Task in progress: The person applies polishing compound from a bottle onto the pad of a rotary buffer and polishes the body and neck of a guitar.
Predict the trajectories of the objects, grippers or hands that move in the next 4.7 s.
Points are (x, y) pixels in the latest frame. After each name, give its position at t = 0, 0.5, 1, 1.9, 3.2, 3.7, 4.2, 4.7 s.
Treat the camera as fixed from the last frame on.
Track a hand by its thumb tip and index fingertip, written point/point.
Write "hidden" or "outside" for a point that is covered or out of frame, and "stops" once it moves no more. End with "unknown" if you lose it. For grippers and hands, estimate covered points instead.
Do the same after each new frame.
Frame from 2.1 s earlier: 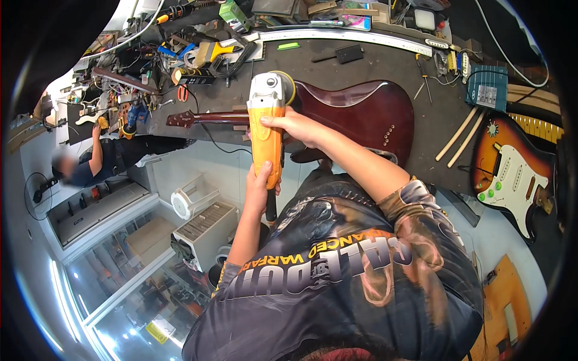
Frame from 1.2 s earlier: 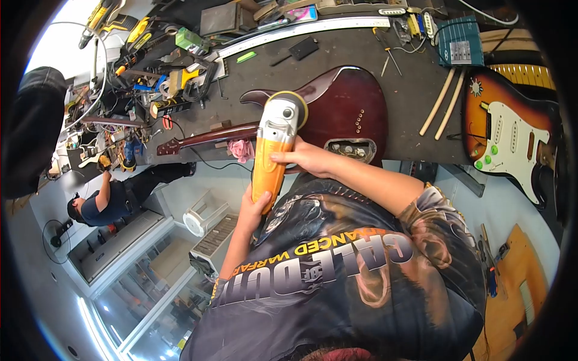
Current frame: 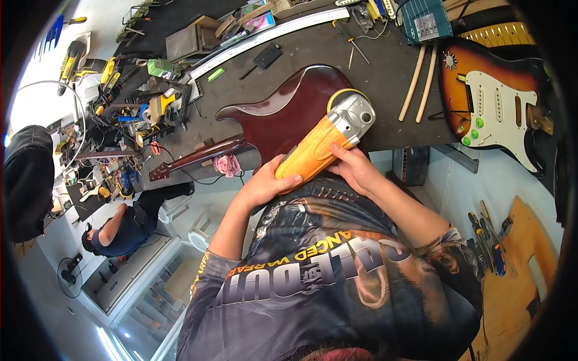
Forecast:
orange and silver rotary buffer: (326, 140) (294, 115) (308, 121) (302, 121) (311, 143) (286, 131) (284, 131) (284, 139)
left hand: (301, 176)/(295, 163) (285, 157)/(282, 152) (293, 168)/(287, 158) (285, 170)/(279, 157) (277, 174)/(274, 155) (266, 190)/(260, 160) (264, 193)/(260, 162) (261, 201)/(258, 169)
right hand: (331, 142)/(319, 134) (298, 112)/(294, 105) (310, 126)/(306, 116) (305, 132)/(298, 119) (312, 147)/(302, 136) (286, 132)/(286, 118) (285, 132)/(283, 120) (282, 140)/(278, 132)

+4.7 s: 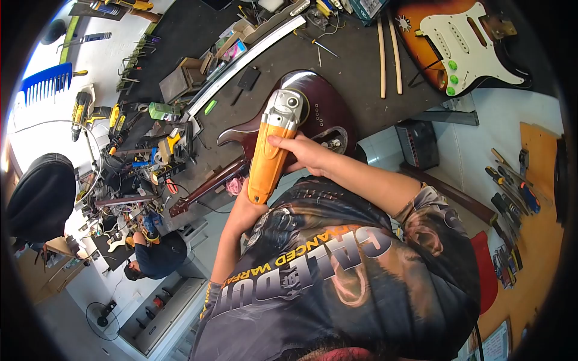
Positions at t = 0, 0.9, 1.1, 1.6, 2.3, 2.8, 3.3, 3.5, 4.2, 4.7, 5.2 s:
orange and silver rotary buffer: (275, 142) (279, 142) (277, 139) (271, 132) (264, 179) (250, 191) (240, 198) (252, 188) (239, 199) (229, 199) (228, 210)
left hand: (268, 206)/(260, 177) (274, 206)/(265, 178) (275, 204)/(265, 176) (275, 198)/(265, 172) (280, 232)/(266, 210) (280, 237)/(266, 220) (277, 240)/(264, 225) (280, 237)/(262, 220) (268, 241)/(255, 224) (257, 240)/(250, 225) (258, 250)/(250, 235)
right hand: (268, 139)/(268, 137) (275, 136)/(275, 136) (273, 135)/(275, 133) (264, 127)/(266, 125) (256, 179)/(263, 177) (235, 199)/(246, 185) (224, 206)/(233, 194) (244, 192)/(252, 182) (225, 200)/(235, 190) (212, 203)/(221, 193) (211, 214)/(223, 201)

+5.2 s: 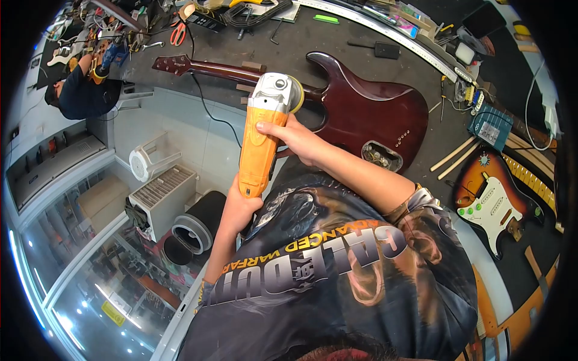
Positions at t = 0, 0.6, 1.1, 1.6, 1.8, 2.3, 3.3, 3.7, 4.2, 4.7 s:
orange and silver rotary buffer: (266, 130) (274, 123) (279, 115) (273, 120) (274, 124) (256, 123) (239, 114) (257, 114) (267, 119) (269, 120)
left hand: (260, 198)/(255, 171) (262, 192)/(257, 165) (266, 184)/(261, 161) (261, 191)/(257, 167) (256, 193)/(252, 165) (233, 177)/(225, 148) (221, 136)/(232, 105) (234, 134)/(247, 103) (245, 135)/(259, 104) (247, 134)/(261, 104)
right hand: (259, 124)/(264, 115) (272, 111)/(267, 108) (282, 96)/(267, 100) (273, 106)/(265, 108) (274, 115)/(267, 112) (250, 136)/(250, 112) (247, 123)/(261, 124) (269, 120)/(276, 125) (282, 127)/(286, 123) (285, 129)/(284, 121)

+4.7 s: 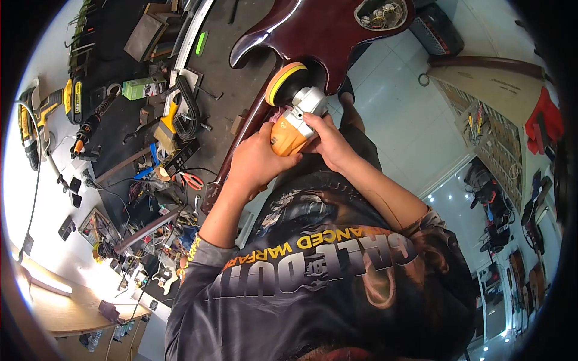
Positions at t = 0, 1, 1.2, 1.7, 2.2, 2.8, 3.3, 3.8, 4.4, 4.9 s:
orange and silver rotary buffer: (294, 127) (288, 129) (289, 125) (286, 128) (284, 134) (285, 131) (282, 129) (221, 166) (263, 149) (277, 139)
left hand: (298, 159)/(272, 131) (291, 162)/(268, 135) (293, 160)/(268, 133) (291, 164)/(266, 138) (291, 167)/(264, 144) (291, 165)/(265, 139) (288, 165)/(269, 136) (211, 186)/(234, 160) (260, 164)/(267, 146) (275, 157)/(284, 136)
right hand: (307, 114)/(305, 110) (301, 116)/(304, 116) (301, 113)/(304, 113) (298, 115)/(301, 113) (297, 118)/(298, 120) (295, 118)/(302, 117) (287, 118)/(304, 116) (241, 184)/(249, 147) (257, 148)/(262, 125) (271, 143)/(279, 120)

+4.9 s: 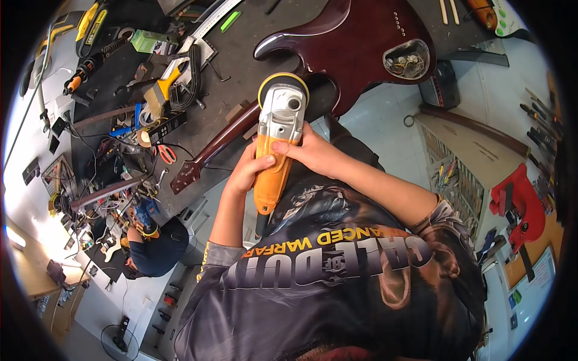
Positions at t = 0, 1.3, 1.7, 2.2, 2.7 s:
orange and silver rotary buffer: (277, 141) (263, 131) (277, 150) (278, 118) (276, 114)
left hand: (272, 158)/(281, 139) (244, 129)/(277, 128) (264, 158)/(284, 146) (276, 133)/(282, 113) (272, 132)/(279, 112)
right hand: (274, 145)/(282, 124) (253, 120)/(278, 114) (271, 146)/(280, 124) (271, 114)/(285, 98) (270, 115)/(288, 97)

